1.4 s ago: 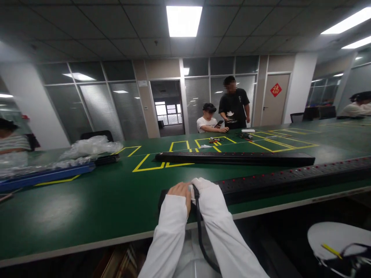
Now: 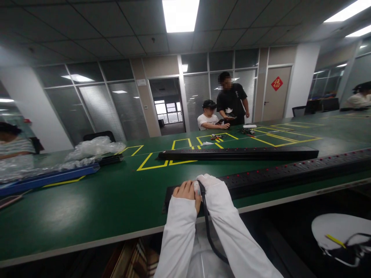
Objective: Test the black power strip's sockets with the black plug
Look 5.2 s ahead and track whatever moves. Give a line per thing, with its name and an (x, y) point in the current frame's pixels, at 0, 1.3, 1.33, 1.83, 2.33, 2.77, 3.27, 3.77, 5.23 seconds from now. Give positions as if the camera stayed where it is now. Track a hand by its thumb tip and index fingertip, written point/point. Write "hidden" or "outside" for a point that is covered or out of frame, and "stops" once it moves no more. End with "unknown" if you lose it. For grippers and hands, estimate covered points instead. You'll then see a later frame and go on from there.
black plug with cord: (201, 187) (201, 182) (201, 183) (203, 190) (203, 190) (206, 185) (205, 185) (225, 167) (214, 185)
left hand: (195, 190)/(196, 181) (195, 192)/(196, 181) (195, 192)/(196, 181) (195, 193)/(196, 182) (195, 192)/(197, 183) (195, 193)/(197, 182) (195, 193)/(197, 182) (196, 194)/(198, 180) (215, 198)/(207, 179)
right hand: (200, 184)/(201, 183) (198, 179)/(201, 180) (198, 179)/(201, 181) (199, 182)/(200, 182) (198, 183)/(199, 181) (198, 178)/(199, 178) (199, 184)/(201, 178) (216, 167)/(216, 166) (207, 184)/(209, 177)

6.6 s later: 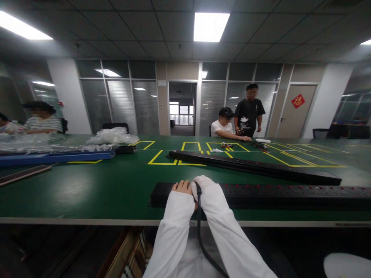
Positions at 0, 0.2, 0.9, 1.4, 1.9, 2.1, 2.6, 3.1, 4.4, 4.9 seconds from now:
right hand: (196, 182)/(196, 182) (194, 184)/(197, 182) (194, 187)/(197, 180) (194, 189)/(198, 181) (195, 188)/(198, 180) (194, 187)/(197, 180) (194, 189)/(196, 180) (193, 185)/(196, 179) (194, 185)/(197, 181) (194, 188)/(197, 181)

